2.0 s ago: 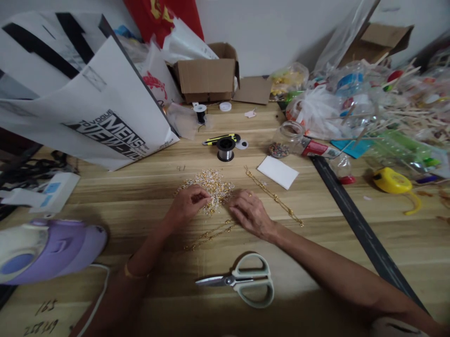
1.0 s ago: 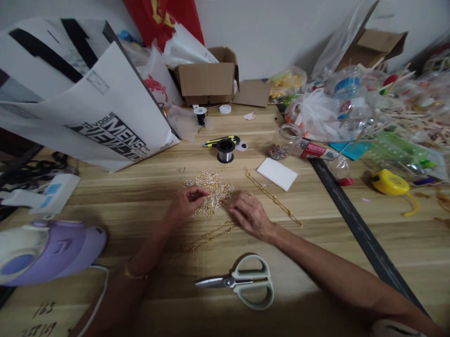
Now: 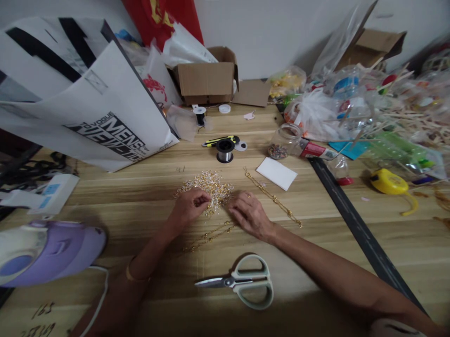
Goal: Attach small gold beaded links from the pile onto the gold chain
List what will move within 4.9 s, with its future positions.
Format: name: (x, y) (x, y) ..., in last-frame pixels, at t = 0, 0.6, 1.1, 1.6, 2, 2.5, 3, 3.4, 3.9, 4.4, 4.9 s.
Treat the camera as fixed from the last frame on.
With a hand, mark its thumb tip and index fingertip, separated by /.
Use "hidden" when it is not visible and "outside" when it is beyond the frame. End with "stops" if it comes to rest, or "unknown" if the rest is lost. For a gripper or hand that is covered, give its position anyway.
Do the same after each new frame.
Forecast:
left hand: (210, 201)/(210, 203) (209, 204)/(211, 207) (211, 205)/(210, 210) (213, 207)/(211, 212) (214, 206)/(211, 211) (212, 207)/(210, 211) (211, 205)/(211, 210) (213, 204)/(213, 206) (214, 202)/(213, 198) (204, 197)/(208, 194) (192, 189)/(194, 190)

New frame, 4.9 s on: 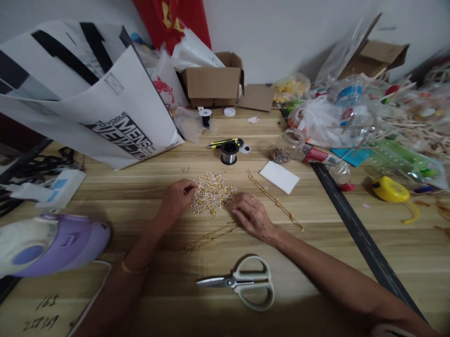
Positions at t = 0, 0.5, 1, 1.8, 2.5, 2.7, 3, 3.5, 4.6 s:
left hand: (196, 188)/(198, 190) (188, 183)/(191, 182) (210, 204)/(209, 208) (214, 208)/(212, 212) (210, 204)/(211, 206) (210, 205)/(213, 208) (214, 206)/(216, 211) (208, 202)/(212, 202) (211, 206)/(220, 207)

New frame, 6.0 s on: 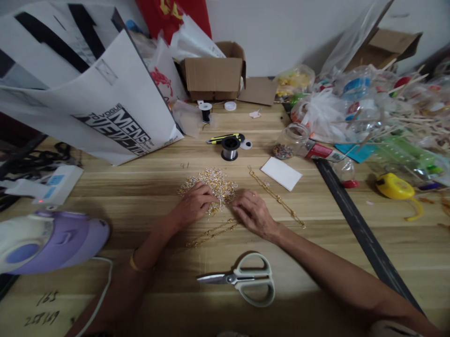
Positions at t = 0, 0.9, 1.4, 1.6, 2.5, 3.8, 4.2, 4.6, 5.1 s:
small gold beaded link: hidden hidden hidden hidden hidden hidden (219, 193) (226, 199) (231, 204)
left hand: (212, 201)/(220, 203) (214, 200)/(229, 194) (213, 199)/(227, 195) (218, 204)/(222, 202) (220, 198)/(221, 200) (222, 198)/(220, 201) (220, 193)/(220, 196) (229, 200)/(226, 203) (233, 206)/(229, 208)

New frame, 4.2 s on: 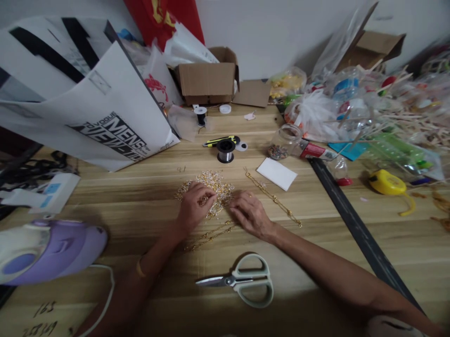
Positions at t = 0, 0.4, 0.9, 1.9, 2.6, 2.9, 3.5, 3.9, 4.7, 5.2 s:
small gold beaded link: (215, 196) (222, 201) (227, 206) (228, 208) (227, 207) (226, 205) (228, 207) stops
left hand: (216, 195)/(216, 198) (224, 202)/(222, 205) (228, 208)/(226, 210) (229, 208)/(228, 210) (228, 207)/(225, 211) (227, 205)/(224, 209) (229, 206)/(226, 209) (230, 207)/(227, 212) stops

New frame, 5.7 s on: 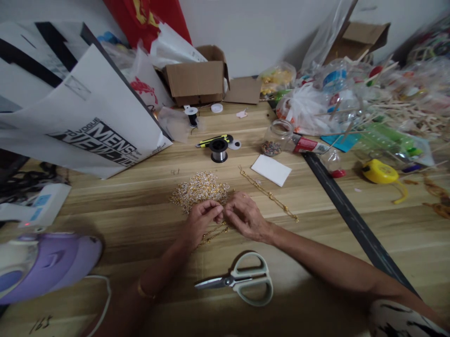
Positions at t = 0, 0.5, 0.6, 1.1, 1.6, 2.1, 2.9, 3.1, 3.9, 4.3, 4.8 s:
right hand: (228, 213)/(229, 216) (229, 211)/(229, 215) (229, 211)/(229, 215) (227, 211)/(226, 213) (225, 213)/(226, 212) (227, 212)/(225, 213) (226, 211)/(227, 213) (226, 211)/(227, 213) (224, 213)/(225, 214) (223, 214)/(226, 213) (223, 215)/(225, 207)

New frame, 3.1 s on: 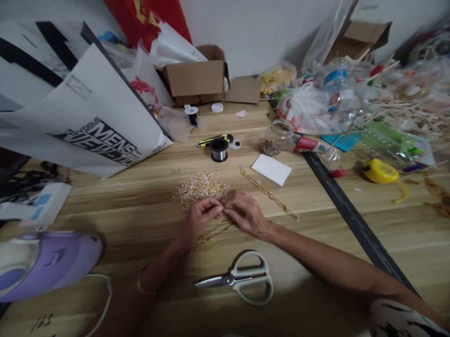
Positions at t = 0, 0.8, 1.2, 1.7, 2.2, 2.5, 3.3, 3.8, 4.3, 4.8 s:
left hand: (223, 208)/(221, 211) (222, 208)/(220, 211) (223, 209)/(221, 212) (220, 207)/(221, 209) (220, 207)/(220, 211) (220, 208)/(220, 211) (218, 208)/(219, 212) (216, 206)/(216, 209) (197, 192)/(200, 191) (201, 197)/(203, 197)

